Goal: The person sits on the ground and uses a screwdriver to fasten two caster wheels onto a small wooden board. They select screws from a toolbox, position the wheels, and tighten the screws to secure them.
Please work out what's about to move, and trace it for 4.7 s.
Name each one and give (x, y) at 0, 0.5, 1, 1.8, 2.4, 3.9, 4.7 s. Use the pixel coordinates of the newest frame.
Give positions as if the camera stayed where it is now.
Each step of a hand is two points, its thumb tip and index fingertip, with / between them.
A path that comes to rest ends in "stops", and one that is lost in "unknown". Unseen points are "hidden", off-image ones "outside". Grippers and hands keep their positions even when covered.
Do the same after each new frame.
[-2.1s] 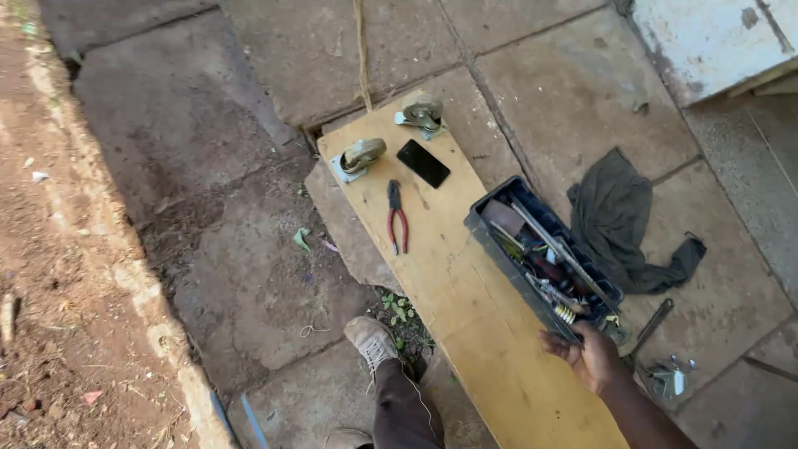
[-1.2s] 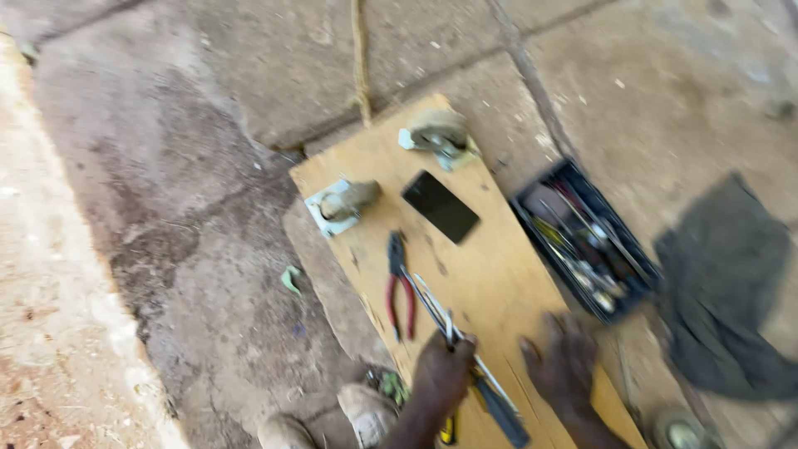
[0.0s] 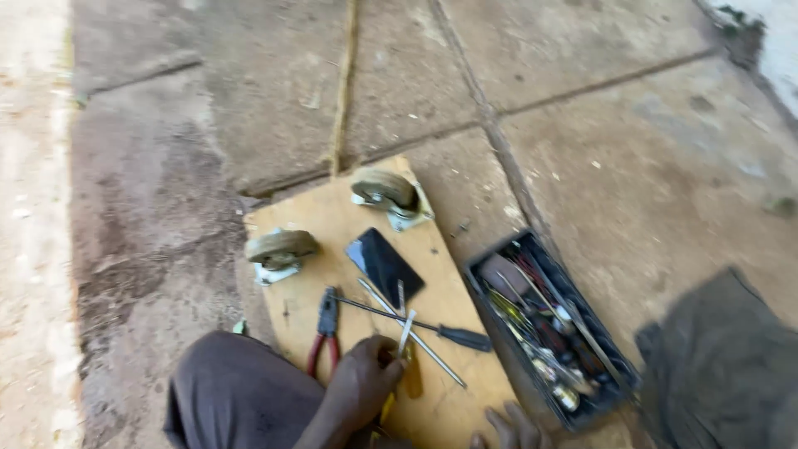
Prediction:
black plastic tool tray: (551, 329) (551, 329) (551, 329) (551, 329) (551, 329) (551, 329) (523, 323)
yellow and black screwdriver: (397, 372) outside stops
amber-handled screwdriver: (407, 355) (407, 355) (407, 355) (400, 391) (555, 365) (548, 351) (548, 351)
dark gray-handled screwdriver: (430, 328) (416, 348) (557, 358) hidden hidden hidden hidden
long silver metal rod: (414, 334) (414, 334) (414, 334) (414, 334) (414, 334) (419, 379) (415, 381)
left hand: (403, 365)/(397, 351) (410, 386)/(427, 367) (408, 374)/(410, 361) (410, 365)/(412, 361) (402, 360)/(407, 358) (409, 372)/(408, 371) (402, 371)/(402, 364)
right hand: (480, 422)/(487, 407) (444, 375)/(441, 362) (559, 368)/(561, 346) (436, 393)/(435, 372) (576, 370)/(573, 357) (534, 408)/(531, 395) (564, 348)/(561, 335)

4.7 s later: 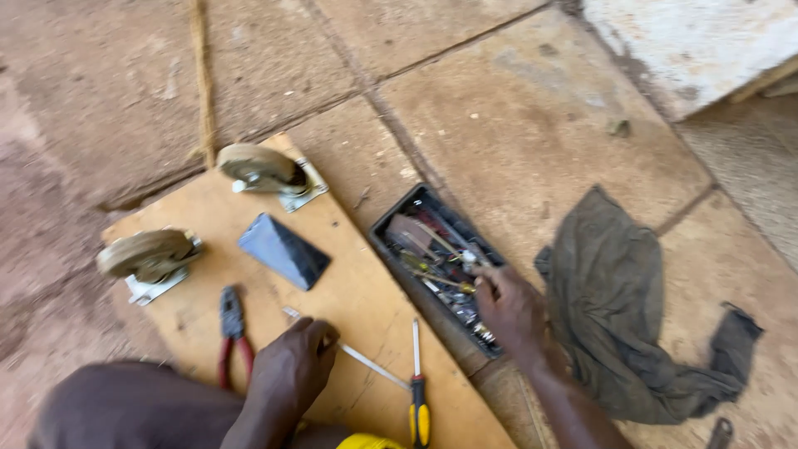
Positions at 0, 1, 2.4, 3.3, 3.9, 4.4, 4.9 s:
black plastic tool tray: (443, 268) (463, 257) stops
long silver metal rod: (349, 350) (357, 350) (443, 285) hidden hidden (455, 353) (442, 327)
large black and orange screwdriver: hidden hidden hidden (511, 248) (357, 361) (350, 358) (343, 352)
left hand: (333, 344)/(333, 338) (345, 340)/(351, 336) (385, 351)/(410, 312) (391, 351)/(402, 328) (384, 359)/(387, 362) (357, 335)/(383, 363) (355, 335)/(379, 359)
right hand: (483, 282)/(479, 272) (412, 363)/(433, 368) (478, 308)/(478, 297) (500, 256)/(497, 225) (475, 369)/(466, 361) (473, 341)/(473, 331) (452, 340)/(464, 334)

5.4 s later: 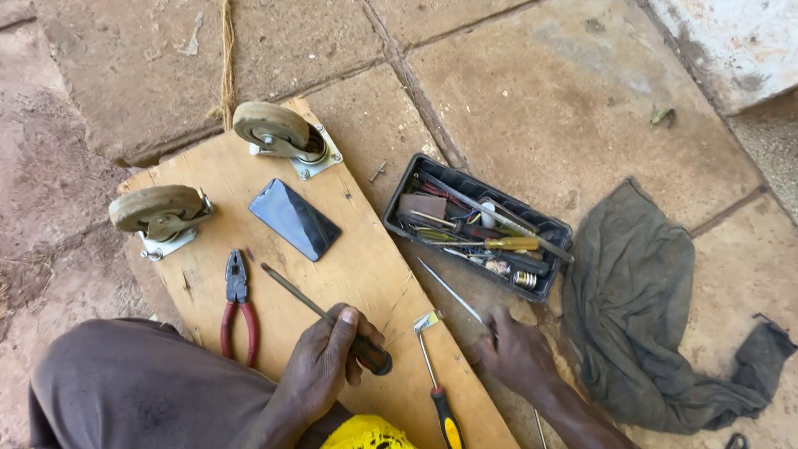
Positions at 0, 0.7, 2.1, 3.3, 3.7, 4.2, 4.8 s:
long silver metal rod: (474, 314) (487, 266) stops
large black and orange screwdriver: (337, 327) (336, 323) (374, 346) (365, 252) (362, 256) (353, 272) (158, 264)
small shiny metal piece: (426, 322) (443, 309) hidden hidden hidden hidden hidden
left hand: (350, 310)/(372, 341) (349, 310)/(371, 337) (293, 285)/(326, 287) (288, 294)/(306, 292) (288, 300)/(312, 294) (282, 311)/(307, 300) (166, 283)/(188, 247)
right hand: (486, 337)/(489, 329) (443, 313)/(446, 306) (407, 375)/(402, 366) (443, 246)/(442, 199) (436, 242)/(429, 202) (424, 220)/(426, 204) (126, 229)/(123, 170)

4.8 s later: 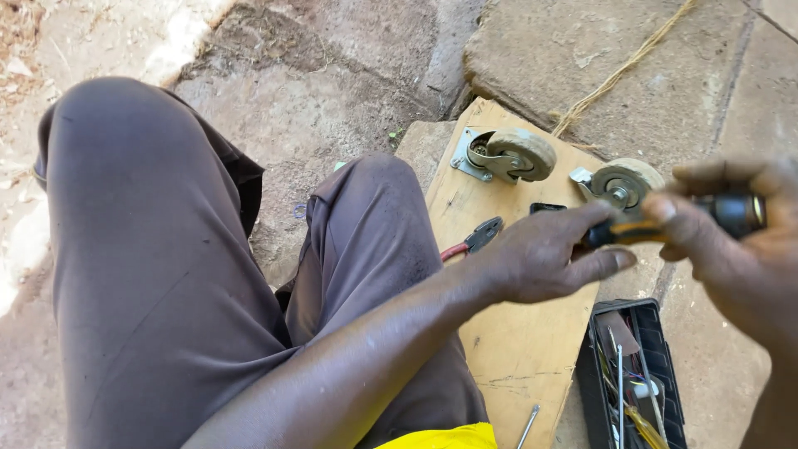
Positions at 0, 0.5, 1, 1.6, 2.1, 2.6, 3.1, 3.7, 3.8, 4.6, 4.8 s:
large black and orange screwdriver: (605, 232) (572, 130) (549, 139) (552, 144) (552, 147) (546, 140) (545, 132) (543, 84) (550, 84) (530, 102) (533, 100)
left hand: (628, 261)/(621, 240) (575, 129)/(588, 118) (561, 148)/(573, 128) (560, 154)/(576, 131) (561, 155)/(576, 139) (549, 144)/(557, 130) (548, 133)/(542, 132) (524, 129)/(518, 119) (525, 131)/(522, 117) (544, 140)/(526, 114) (528, 137)/(524, 129)
right hand: (657, 212)/(689, 177) (595, 113)/(609, 95) (566, 129)/(584, 106) (575, 129)/(588, 114) (583, 116)/(583, 120) (621, 113)/(624, 135) (560, 92)/(598, 119) (534, 99)/(557, 70) (518, 96)/(582, 67) (522, 76)/(551, 77) (533, 100)/(526, 98)

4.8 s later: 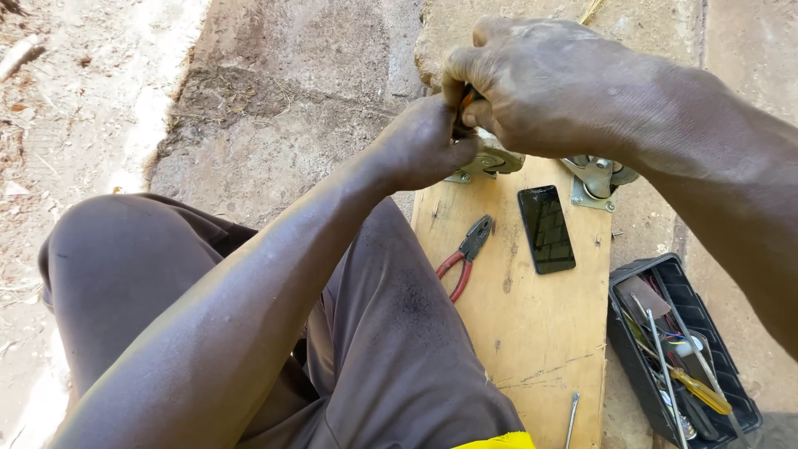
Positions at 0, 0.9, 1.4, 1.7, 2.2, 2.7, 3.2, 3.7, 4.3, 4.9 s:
red-handled pliers: (465, 256) (465, 256) (465, 256) (465, 256) (465, 256) (465, 256) (465, 256) (475, 253) (513, 327) (513, 327)
large black and orange screwdriver: (466, 107) (465, 106) (464, 102) (473, 103) (476, 101) (478, 86) (485, 94) (458, 94) (488, 82) (512, 116)
left hand: (476, 139)/(470, 133) (503, 127)/(478, 98) (489, 128)/(475, 104) (472, 131)/(478, 118) (473, 137)/(472, 124) (478, 131)/(471, 114) (494, 126)/(482, 117) (497, 125)/(468, 106) (501, 116)/(489, 100) (504, 154)/(485, 127)
right hand: (460, 114)/(457, 110) (449, 73)/(504, 66) (449, 67)/(517, 49) (473, 110)/(471, 87) (481, 110)/(475, 69) (459, 98)/(492, 71) (446, 89)/(500, 34) (459, 259)/(487, 225) (459, 75)/(512, 62) (488, 116)/(523, 102)

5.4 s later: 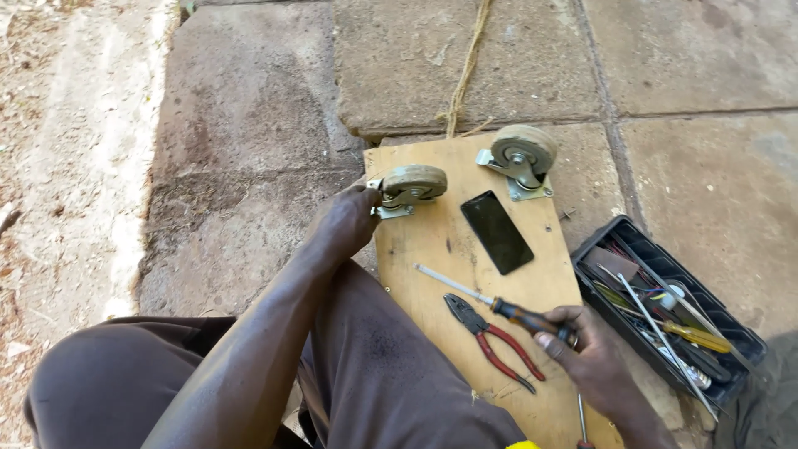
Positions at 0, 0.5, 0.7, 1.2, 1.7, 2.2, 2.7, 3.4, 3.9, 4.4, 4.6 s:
small screw: hidden hidden hidden hidden hidden hidden (380, 203) (371, 218) (362, 219) (376, 226) (409, 236)
left hand: (377, 213)/(378, 207) (386, 205)/(363, 216) (382, 210)/(366, 212) (391, 213)/(371, 206) (386, 211)/(368, 211) (391, 216)/(368, 210) (383, 203)/(360, 225) (367, 217)/(368, 219) (361, 212)/(356, 215) (371, 225)/(372, 226) (404, 229)/(404, 227)
right hand: (539, 339)/(544, 320) (525, 352)/(533, 349) (524, 352)/(531, 344) (518, 341)/(524, 323) (515, 340)/(520, 321) (515, 340)/(520, 321) (515, 338)/(521, 321) (418, 252)/(418, 241) (381, 227)/(384, 220) (383, 226)/(384, 226) (409, 241)/(413, 230)

